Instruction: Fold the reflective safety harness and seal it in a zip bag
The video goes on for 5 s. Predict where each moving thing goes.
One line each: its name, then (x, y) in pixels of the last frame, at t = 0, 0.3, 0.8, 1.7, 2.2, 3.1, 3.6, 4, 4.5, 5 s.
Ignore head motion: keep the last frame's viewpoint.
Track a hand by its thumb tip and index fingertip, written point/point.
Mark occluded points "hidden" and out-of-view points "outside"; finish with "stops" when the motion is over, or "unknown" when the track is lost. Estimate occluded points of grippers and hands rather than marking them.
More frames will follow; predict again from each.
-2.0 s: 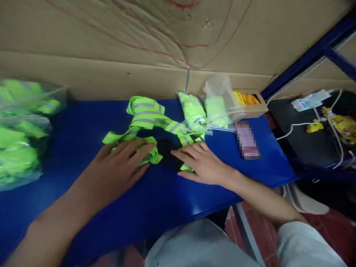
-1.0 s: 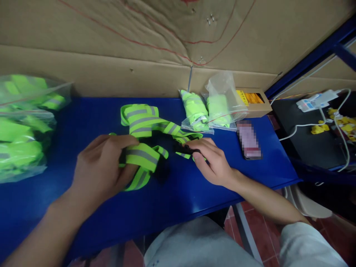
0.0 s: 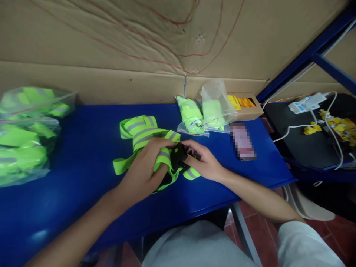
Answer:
neon green reflective safety harness: (156, 145) (152, 145) (172, 141) (171, 143) (168, 142) (164, 148) (156, 146) (149, 143) (141, 153) (154, 164)
left hand: (160, 158)/(172, 146) (165, 162)/(172, 149) (172, 164)/(168, 130) (123, 121)/(121, 119) (107, 122)/(113, 115) (122, 143)/(135, 122) (121, 129)/(127, 124) (119, 113)/(124, 113) (110, 109)/(125, 130) (119, 118)/(141, 136)
right hand: (178, 155)/(174, 147) (174, 172)/(171, 152) (219, 126)/(207, 124) (226, 175)/(231, 177) (223, 165)/(210, 160) (162, 136)/(156, 137) (175, 125)/(168, 123) (184, 124)/(169, 120) (160, 158)/(155, 154) (160, 160)/(166, 142)

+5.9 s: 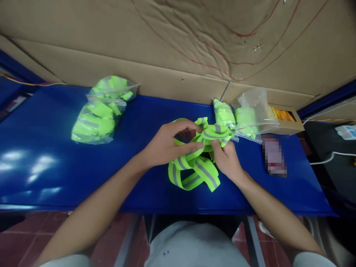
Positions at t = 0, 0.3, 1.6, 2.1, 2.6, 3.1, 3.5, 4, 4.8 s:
neon green reflective safety harness: (199, 152) (190, 149) (190, 149) (211, 143) (201, 135) (207, 140) (196, 146) (206, 145) (194, 146)
left hand: (207, 148)/(202, 136) (187, 124)/(187, 135) (172, 118)/(170, 110) (199, 147)/(201, 125) (173, 130)/(170, 118) (196, 141)/(198, 128) (183, 137)/(199, 128) (202, 146)/(206, 132) (196, 139)/(196, 130)
right hand: (209, 138)/(202, 144) (203, 146)/(204, 154) (204, 154)/(208, 159) (240, 118)/(240, 123) (234, 124)/(235, 133) (248, 115)/(232, 133) (206, 147)/(216, 120) (229, 139)/(223, 134) (203, 149)/(198, 147)

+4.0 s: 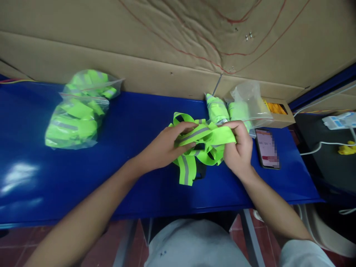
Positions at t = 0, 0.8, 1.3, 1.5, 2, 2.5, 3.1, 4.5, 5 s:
neon green reflective safety harness: (200, 143) (187, 145) (209, 140) (210, 139) (193, 146) (203, 149) (189, 152) (205, 147) (189, 139)
left hand: (196, 144)/(199, 129) (189, 137)/(189, 127) (183, 143)/(194, 133) (178, 141)/(189, 130) (184, 140)/(184, 124) (195, 151)/(210, 127) (185, 139)/(174, 130) (199, 146)/(207, 125) (161, 110)/(161, 115)
right hand: (224, 135)/(217, 131) (197, 148)/(192, 145) (247, 117)/(231, 130) (248, 113)/(245, 108) (203, 146)/(197, 137) (210, 140)/(208, 145) (186, 164)/(189, 143) (228, 149)/(226, 148) (232, 133)/(235, 127)

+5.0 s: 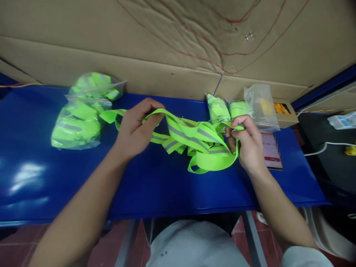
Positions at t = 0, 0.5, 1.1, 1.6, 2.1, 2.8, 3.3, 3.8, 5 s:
neon green reflective safety harness: (189, 139) (182, 139) (198, 139) (191, 152) (192, 145) (190, 147) (199, 143) (210, 126) (211, 129)
right hand: (232, 133)/(236, 127) (205, 146)/(206, 126) (236, 129)/(245, 123) (197, 160)/(193, 138) (220, 139)/(221, 141) (205, 162)/(206, 135) (244, 130)/(240, 144) (312, 108)/(278, 123) (224, 68)/(217, 85)

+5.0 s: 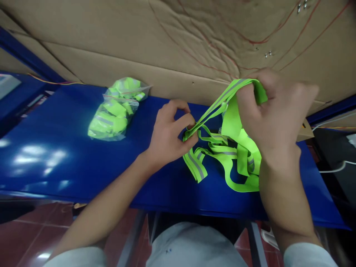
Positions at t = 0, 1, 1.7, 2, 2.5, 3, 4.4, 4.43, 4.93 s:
neon green reflective safety harness: (229, 133) (208, 148) (207, 139) (210, 139) (215, 141) (211, 148) (218, 141) (218, 141) (221, 138)
left hand: (193, 130)/(189, 133) (188, 125)/(190, 124) (182, 123)/(182, 116) (188, 131)/(189, 123) (205, 150)/(197, 135) (200, 146)/(203, 133) (217, 146)/(203, 117) (218, 147)/(203, 118) (199, 124)/(193, 124)
right hand: (248, 83)/(238, 96) (209, 127)/(184, 115) (210, 122)/(189, 108) (217, 116)/(206, 113) (232, 117)/(215, 119) (202, 138)/(192, 128) (210, 109)/(210, 119) (210, 109)/(210, 119) (222, 106)/(219, 113)

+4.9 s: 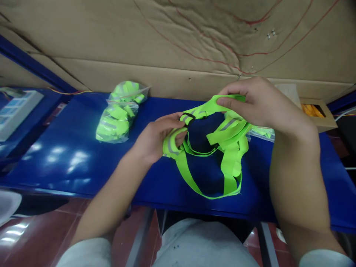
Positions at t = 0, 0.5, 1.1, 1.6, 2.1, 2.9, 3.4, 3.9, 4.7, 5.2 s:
neon green reflective safety harness: (217, 136) (214, 137) (208, 142) (184, 133) (206, 111) (218, 124) (216, 119) (197, 109) (183, 141) (178, 139)
left hand: (191, 122)/(187, 123) (193, 128)/(191, 125) (191, 123)/(189, 122) (125, 84)/(126, 87) (131, 86)/(128, 89) (212, 130)/(197, 98) (198, 54)/(200, 65) unknown
right hand: (216, 101)/(215, 108) (220, 110)/(211, 114) (205, 125)/(190, 116) (218, 115)/(207, 115) (266, 61)/(257, 40) (232, 88)/(227, 78) (235, 89)/(217, 73) (231, 113)/(223, 103) (209, 152)/(211, 150) (208, 162)/(205, 151)

